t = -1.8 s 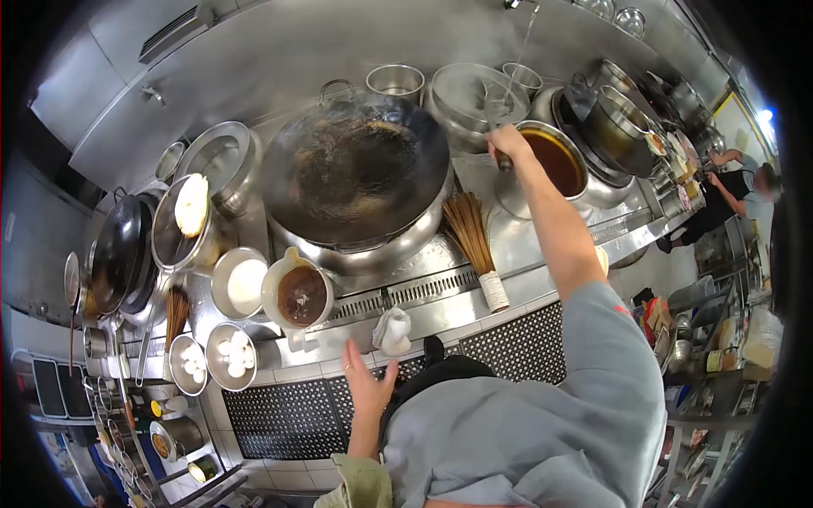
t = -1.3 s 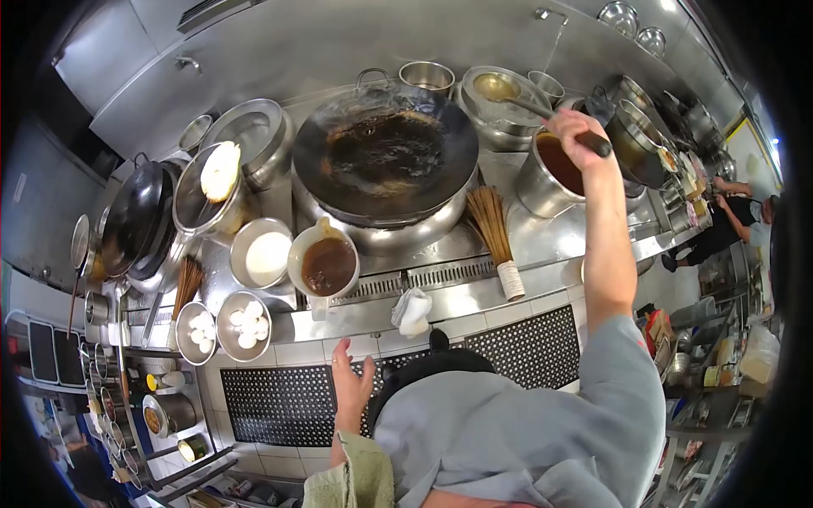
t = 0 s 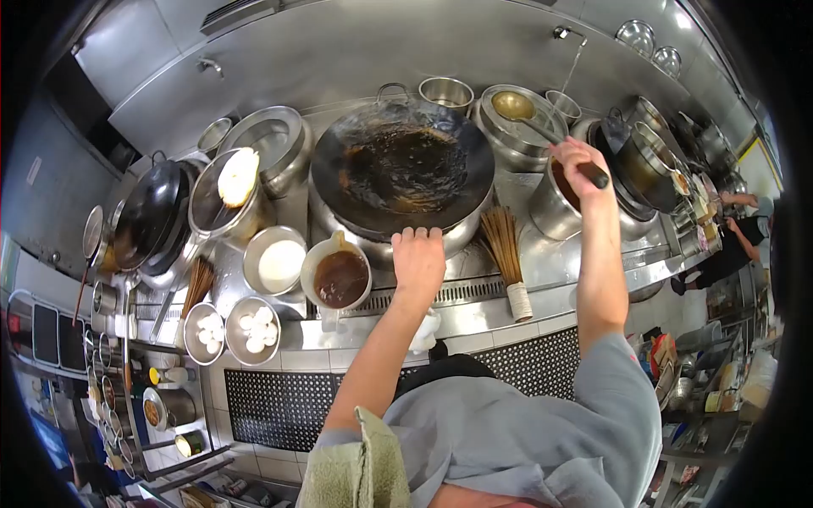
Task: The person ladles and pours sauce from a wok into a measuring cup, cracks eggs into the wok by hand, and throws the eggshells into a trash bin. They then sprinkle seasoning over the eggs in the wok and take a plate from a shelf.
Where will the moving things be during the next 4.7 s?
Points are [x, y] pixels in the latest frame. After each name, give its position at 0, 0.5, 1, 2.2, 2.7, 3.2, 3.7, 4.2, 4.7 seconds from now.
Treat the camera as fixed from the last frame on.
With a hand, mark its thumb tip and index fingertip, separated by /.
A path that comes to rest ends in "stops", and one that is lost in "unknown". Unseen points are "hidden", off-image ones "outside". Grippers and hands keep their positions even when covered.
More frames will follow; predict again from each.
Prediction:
long-handled metal ladle: [544, 132] [527, 137] [540, 126] [460, 195] [429, 189] stops
plastic measuring jug of brown sauce: [337, 276] [337, 276] [337, 276] [301, 288] [328, 401] outside outside outside outside
round white plastic lid: [608, 292] [608, 292] [608, 292] [608, 292] [608, 292] [607, 292] [566, 357] [179, 450] outside
left hand: [437, 244]/[434, 241] [434, 251]/[434, 240] [315, 368]/[297, 353] [256, 323]/[268, 323] [245, 501]/[251, 478] outside outside outside outside
right hand: [572, 137]/[548, 140] [546, 170]/[551, 177] [557, 126]/[547, 124] [491, 256]/[489, 238] [606, 325]/[596, 326] [606, 304]/[597, 301] [591, 358]/[585, 349] [196, 461]/[184, 431] [150, 503]/outside

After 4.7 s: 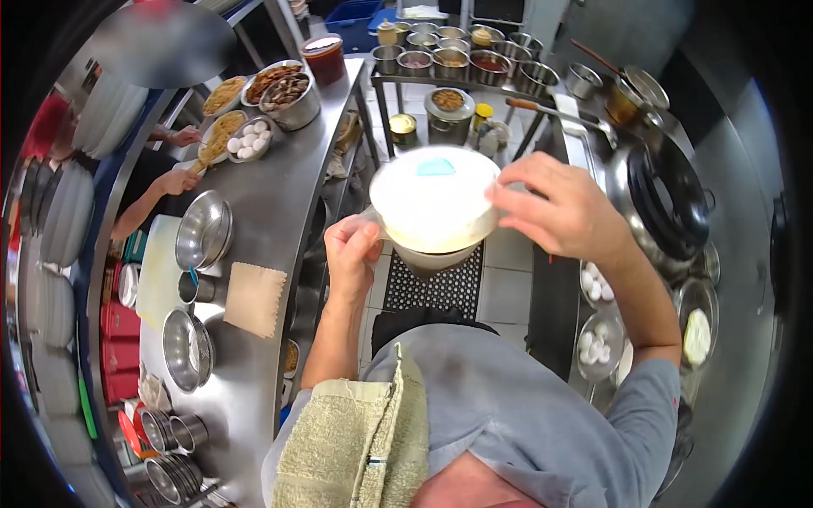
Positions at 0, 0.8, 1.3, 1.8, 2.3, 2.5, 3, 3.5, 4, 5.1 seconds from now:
plastic measuring jug of brown sauce: [433, 235] [275, 166] [252, 121] hidden hidden hidden hidden hidden hidden hidden
round white plastic lid: [436, 194] [261, 137] [269, 94] hidden hidden hidden hidden hidden hidden hidden
white egg: hidden hidden hidden hidden [633, 237] [628, 251] [616, 279] [624, 267] [618, 257] [637, 227]
white egg: hidden hidden hidden hidden [609, 294] [609, 294] [609, 294] [607, 286] [605, 277] [620, 279]
left hand: [373, 224]/[371, 242] [256, 198]/[260, 206] [249, 139]/[252, 138] [506, 91]/[503, 91] [601, 201]/[605, 206] [608, 269]/[611, 274] [601, 282]/[608, 281] [603, 264]/[612, 273] [603, 253]/[614, 261] [638, 229]/[637, 241]
right hand: [516, 224]/[501, 195] [394, 63]/[388, 52] [471, 121]/[472, 132] [551, 111]/[549, 114] [578, 267]/[583, 273] [616, 290]/[621, 295] [630, 304]/[638, 317] [613, 282]/[613, 293] [603, 273]/[611, 279] [629, 275]/[630, 281]

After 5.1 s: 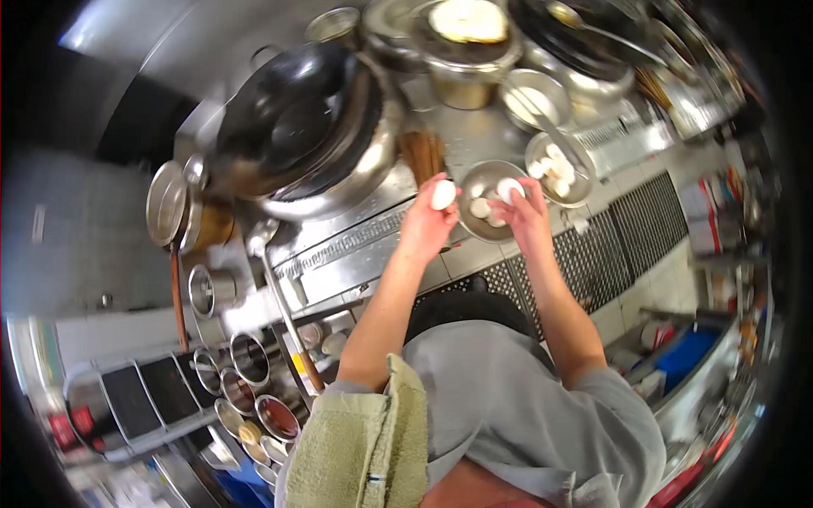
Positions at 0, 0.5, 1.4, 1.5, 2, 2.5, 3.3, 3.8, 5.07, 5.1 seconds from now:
white egg: [442, 194] [299, 177] [251, 108] [252, 104] [258, 100] [267, 98] [278, 108] [264, 102] hidden hidden
white egg: [509, 190] [316, 164] [282, 93] [279, 93] [279, 91] [287, 91] [299, 101] hidden [570, 181] [569, 180]
left hand: [430, 184]/[443, 178] [291, 167]/[312, 153] [254, 106]/[259, 100] [256, 104]/[262, 98] [266, 106]/[272, 101] [272, 106]/[274, 97] [285, 112]/[284, 104] [267, 114]/[267, 95] [500, 188]/[499, 170] [492, 201]/[493, 182]
right hand: [516, 188]/[512, 178] [310, 185]/[289, 162] [260, 105]/[264, 94] [257, 104]/[261, 95] [262, 100]/[264, 95] [271, 105]/[271, 96] [283, 113]/[287, 104] [282, 95]/[276, 91] [567, 171]/[574, 159] [567, 172]/[574, 160]

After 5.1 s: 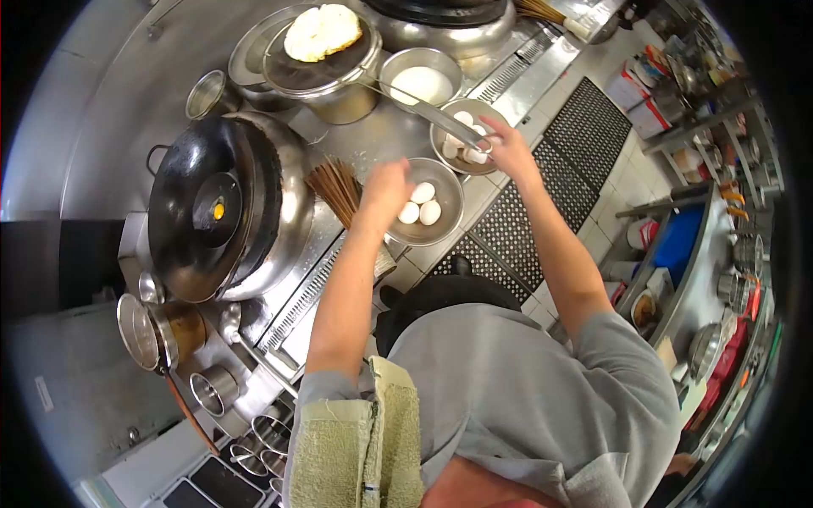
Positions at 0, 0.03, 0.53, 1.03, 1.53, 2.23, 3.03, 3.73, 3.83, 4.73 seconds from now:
white egg: [484, 146] [482, 146] [476, 157] [319, 197] [140, 283] [154, 208] [175, 218] [182, 219] [182, 220] [196, 220]
white egg: [408, 212] [408, 212] [400, 196] [224, 242] [162, 280] [158, 232] [170, 227] [175, 228] [177, 229] [191, 228]
left hand: [416, 189]/[407, 171] [413, 205]/[407, 185] [413, 211]/[409, 204] [215, 242]/[227, 219] [157, 279]/[159, 266] [163, 231]/[155, 218] [177, 229]/[178, 222] [181, 231]/[184, 224] [186, 232]/[187, 226] [199, 229]/[199, 223]
right hand: [475, 141]/[479, 123] [475, 142]/[479, 124] [468, 156]/[463, 142] [319, 213]/[309, 177] [153, 285]/[128, 282] [151, 234]/[143, 218] [174, 236]/[170, 226] [180, 235]/[175, 225] [180, 235]/[176, 225] [195, 232]/[188, 226]

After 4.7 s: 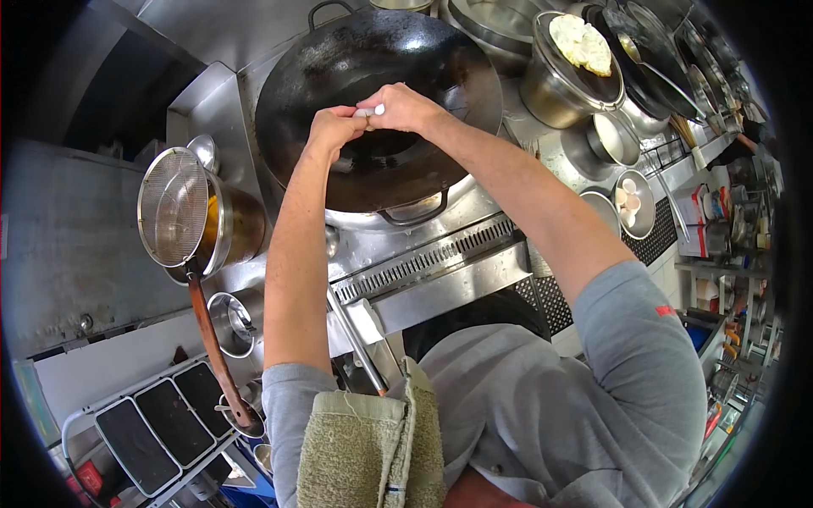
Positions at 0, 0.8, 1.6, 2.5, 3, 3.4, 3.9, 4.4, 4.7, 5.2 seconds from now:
white egg: [379, 109] [382, 115] [403, 83] [656, 225] [649, 222] [622, 209] [571, 180] [491, 91] [397, 69] [343, 58]
white egg: [363, 113] [361, 120] [343, 106] hidden hidden hidden hidden hidden hidden hidden
white egg: [593, 228] [593, 228] [593, 228] [588, 224] [600, 204] [568, 203] [527, 177] [426, 127] [355, 96] [321, 66]
left hand: [367, 121]/[362, 114] [360, 129]/[355, 116] [340, 111]/[335, 105] [595, 231]/[596, 217] [613, 211]/[604, 202] [567, 193]/[575, 195] [520, 156]/[542, 161] [414, 102]/[428, 112] [378, 72]/[374, 63] [343, 67]/[338, 59]
right hand: [370, 122]/[357, 109] [376, 128]/[359, 115] [404, 87]/[402, 76] [655, 217]/[649, 212] [657, 216]/[649, 203] [622, 213]/[624, 195] [571, 199]/[579, 171] [518, 82]/[480, 65] [403, 51]/[388, 58] [345, 63]/[339, 59]

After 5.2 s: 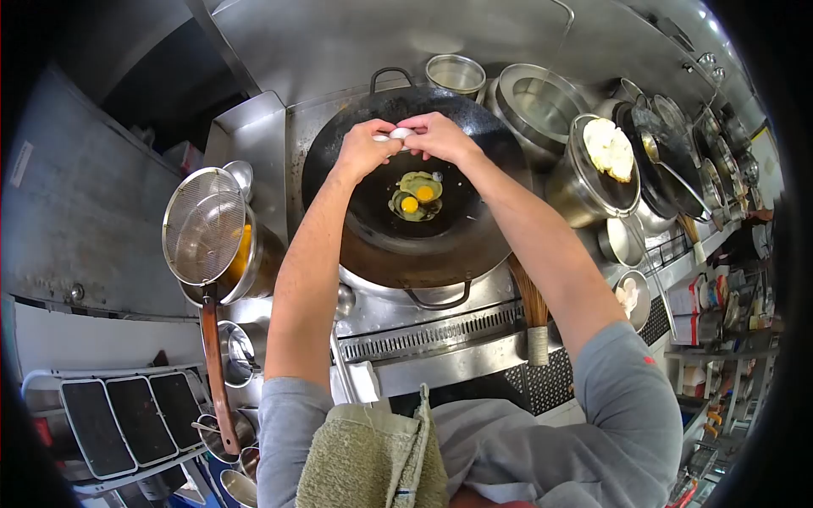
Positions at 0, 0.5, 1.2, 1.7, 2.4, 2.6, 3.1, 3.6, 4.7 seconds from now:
white egg: [401, 135] [394, 150] [387, 167] [491, 217] [623, 302] [639, 304] hidden hidden hidden
white egg: [380, 137] [373, 154] [371, 169] [452, 208] [592, 292] [631, 307] [598, 300] [552, 270] [444, 156]
white egg: [585, 332] [585, 332] [585, 332] [585, 332] [585, 332] [585, 332] [582, 327] [604, 289] [479, 167]
left hand: [400, 144]/[396, 134] [388, 161]/[384, 153] [382, 176]/[376, 164] [369, 160]/[375, 150] [602, 297]/[604, 276] [636, 311]/[638, 297] [605, 282]/[602, 289] [539, 247]/[558, 248] [450, 154]/[448, 140]
right hand: [403, 142]/[396, 134] [386, 161]/[382, 148] [386, 179]/[379, 165] [398, 156]/[390, 148] [607, 304]/[608, 291] [638, 320]/[643, 309] [594, 337]/[590, 322] [605, 305]/[614, 280] [462, 151]/[456, 142]

